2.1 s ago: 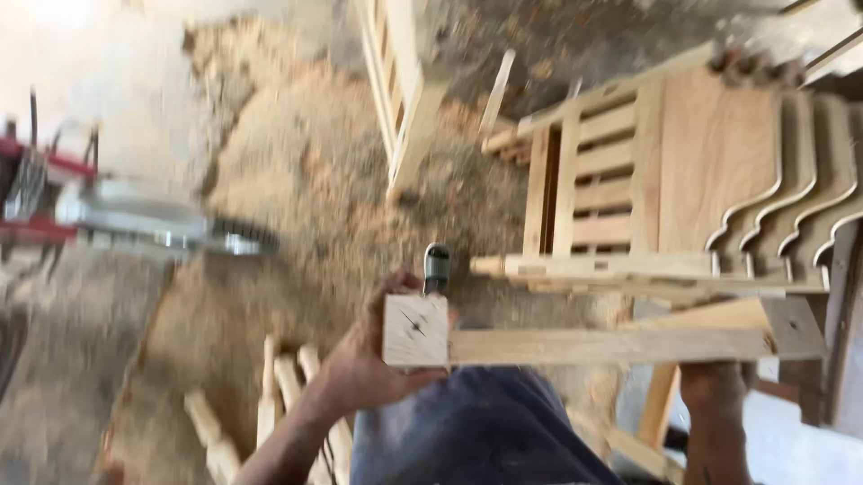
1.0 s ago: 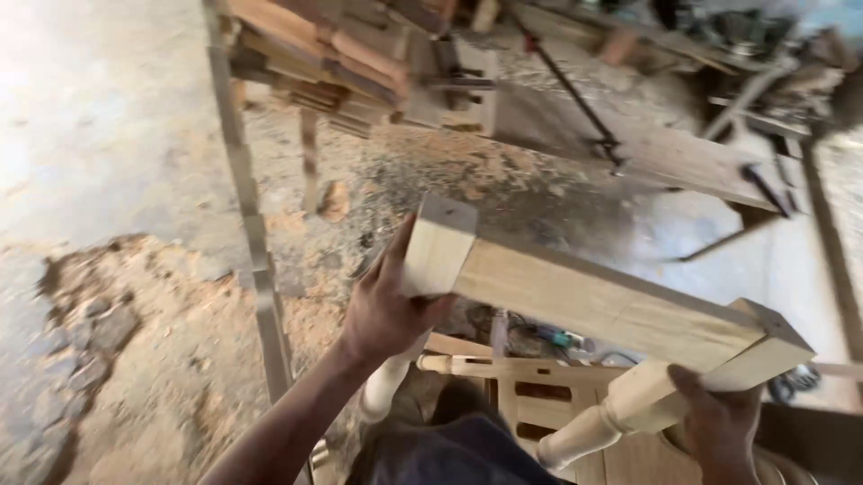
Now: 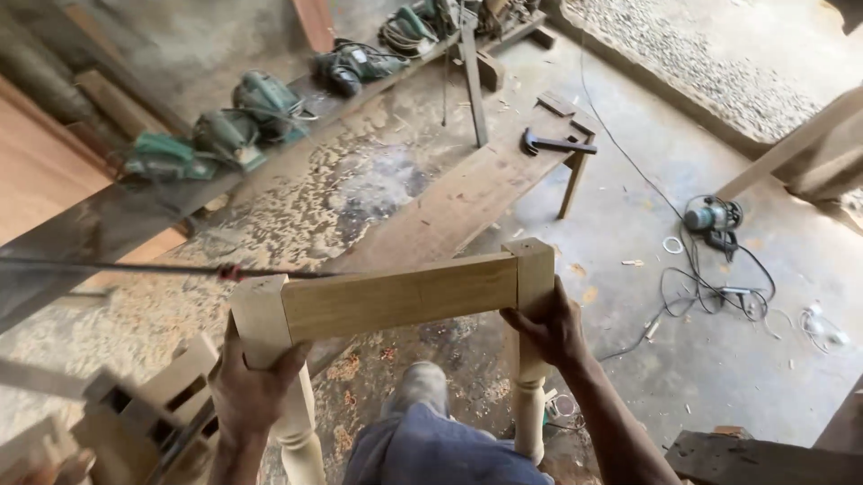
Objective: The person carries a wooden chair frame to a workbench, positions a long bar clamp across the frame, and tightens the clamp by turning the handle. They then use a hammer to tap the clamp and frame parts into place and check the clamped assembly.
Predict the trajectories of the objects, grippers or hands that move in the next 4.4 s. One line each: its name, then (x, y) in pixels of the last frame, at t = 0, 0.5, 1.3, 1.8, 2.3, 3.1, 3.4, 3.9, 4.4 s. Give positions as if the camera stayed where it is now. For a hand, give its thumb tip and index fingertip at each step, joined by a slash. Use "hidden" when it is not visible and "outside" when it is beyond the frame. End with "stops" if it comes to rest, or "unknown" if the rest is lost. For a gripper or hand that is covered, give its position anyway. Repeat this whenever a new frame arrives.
wooden chair frame with two turned legs: (401, 296) (463, 146) (429, 174) (428, 186) stops
long bar clamp with red jaw: (231, 272) (231, 272) (231, 272) (231, 272) (229, 275) (264, 222) (330, 191) (373, 171) (365, 185)
left hand: (302, 346)/(249, 322) (397, 150)/(362, 125) (405, 192)/(386, 203) (400, 204)/(381, 223) (304, 276)/(307, 289) (341, 218)/(352, 219) (394, 186)/(402, 189) (419, 178)/(426, 186) (413, 179)/(422, 187)
right hand: (506, 311)/(534, 278) (531, 160)/(554, 143) (463, 154)/(475, 145) (464, 172)/(476, 162) unknown

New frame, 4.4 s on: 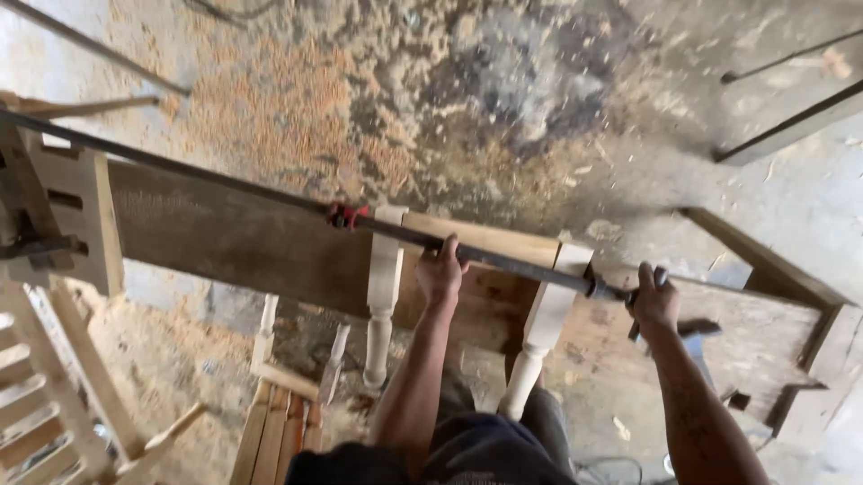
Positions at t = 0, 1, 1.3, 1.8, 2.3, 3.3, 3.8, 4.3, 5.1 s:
long bar clamp with red jaw: (348, 217) (359, 213) (363, 211) (378, 208) (383, 200) (394, 207) (403, 213) (509, 220) (542, 246)
left hand: (454, 241)/(459, 253) (363, 224)/(362, 224) (362, 207)/(361, 196) (356, 203)/(370, 202) (362, 199)/(371, 191) (355, 199)/(364, 192) (350, 193)/(358, 195) (622, 317)/(630, 272) (613, 298)/(618, 278)
right hand: (645, 268)/(639, 291) (650, 285)/(661, 297) (656, 281)/(652, 295) (663, 280)/(662, 290) (685, 272)/(672, 276) (619, 327)/(643, 289) (623, 310)/(636, 292) (629, 314)/(641, 291) (667, 314)/(685, 302)

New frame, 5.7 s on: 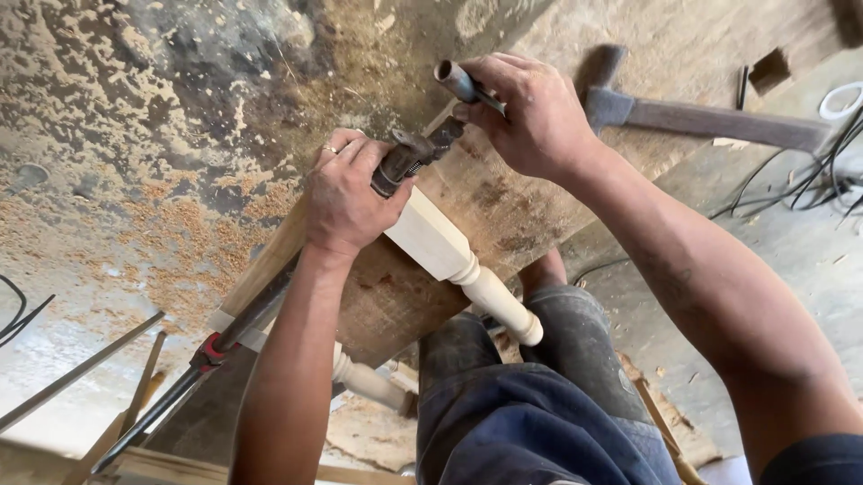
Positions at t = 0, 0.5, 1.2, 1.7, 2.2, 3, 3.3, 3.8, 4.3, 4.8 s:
wooden chair frame with two turned legs: (276, 259) (277, 252) (272, 259) (278, 239) (292, 151) (276, 149) (296, 132) (276, 149) (334, 134) (303, 130)
long bar clamp with red jaw: (212, 352) (175, 342) (156, 338) (135, 343) (149, 254) (145, 247) (147, 244) (217, 220) (244, 215) (195, 213)
left hand: (411, 177)/(390, 150) (403, 170)/(382, 141) (391, 166)/(368, 137) (395, 195)/(375, 168) (385, 179)/(355, 153) (391, 192)/(347, 154) (392, 181)/(339, 143) (274, 183)/(236, 158) (228, 205)/(261, 205) (192, 212)/(230, 210)
right hand: (462, 110)/(459, 67) (451, 96)/(457, 67) (438, 86)/(433, 51) (474, 158)/(458, 151) (432, 152)/(421, 150) (312, 180)/(336, 114) (348, 91)/(397, 37) (352, 115)/(383, 95) (348, 132)/(386, 92) (344, 157)/(362, 91)

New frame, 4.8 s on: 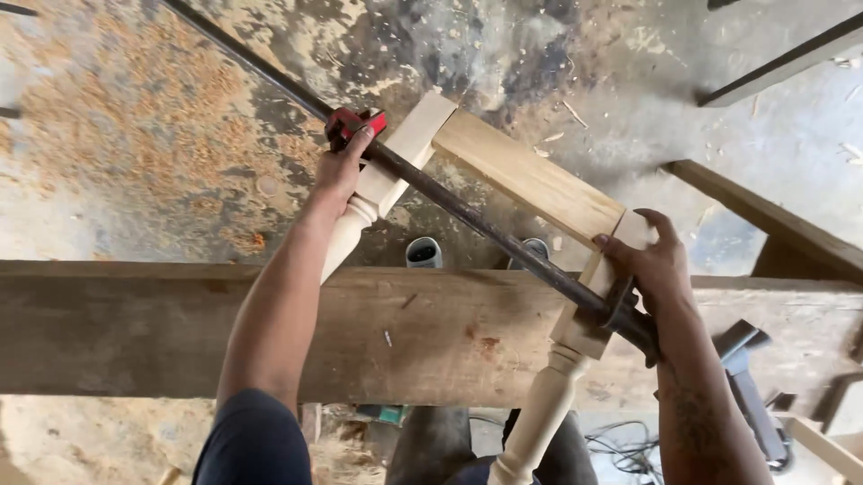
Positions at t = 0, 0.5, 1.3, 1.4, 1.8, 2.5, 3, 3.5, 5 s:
wooden chair frame with two turned legs: (529, 179) (499, 249) (492, 327) (491, 326) (491, 326) (491, 326) (494, 308) (487, 299) (465, 388)
long bar clamp with red jaw: (352, 129) (284, 244) (313, 361) (313, 355) (305, 340) (307, 342) (312, 334) (305, 338) outside
left hand: (367, 130)/(369, 152) (304, 251)/(302, 239) (331, 357)/(309, 347) (331, 357)/(310, 342) (327, 337)/(308, 324) (334, 331)/(319, 321) (337, 326)/(314, 313) (335, 330)/(319, 319) outside
right hand: (599, 241)/(635, 216) (586, 329)/(633, 278) (605, 367)/(633, 328) (622, 376)/(648, 342) outside/(632, 447) (612, 404)/(641, 374) (600, 357)/(639, 318) (598, 330)/(632, 292) outside

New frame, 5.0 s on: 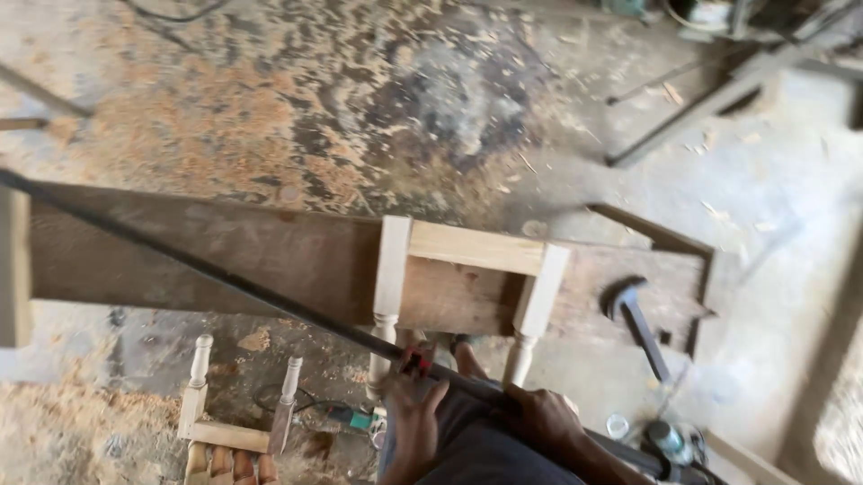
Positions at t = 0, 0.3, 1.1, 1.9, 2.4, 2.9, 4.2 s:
long bar clamp with red jaw: (415, 361) (435, 374) (441, 389) (447, 391) (433, 402) (464, 484) (467, 386)
left hand: (434, 376)/(403, 358) (435, 228)/(374, 220) (471, 217)/(417, 194) (560, 260)/(540, 224) (421, 419)/(447, 394) (436, 417)/(454, 444) (465, 348)/(484, 366)
right hand: (499, 411)/(511, 393) (516, 424)/(521, 413) (530, 432)/(525, 429) (527, 431)/(523, 428) (525, 435)/(525, 423) outside (681, 479)/(675, 434)

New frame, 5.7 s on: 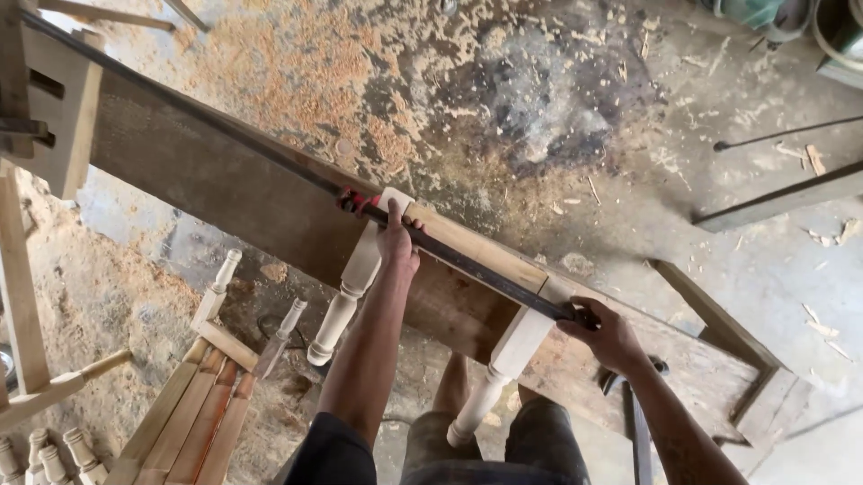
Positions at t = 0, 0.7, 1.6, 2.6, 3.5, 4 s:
wooden chair frame with two turned legs: (476, 253) (466, 243) (465, 242) (452, 245) (471, 245) (478, 247)
long bar clamp with red jaw: (357, 202) (353, 199) (353, 198) (436, 219) (361, 191) (358, 193)
left hand: (388, 197)/(397, 207) (560, 316)/(512, 282) (558, 309)/(511, 283) (563, 321)/(542, 305) (524, 308)/(522, 300) (429, 260)/(448, 194)

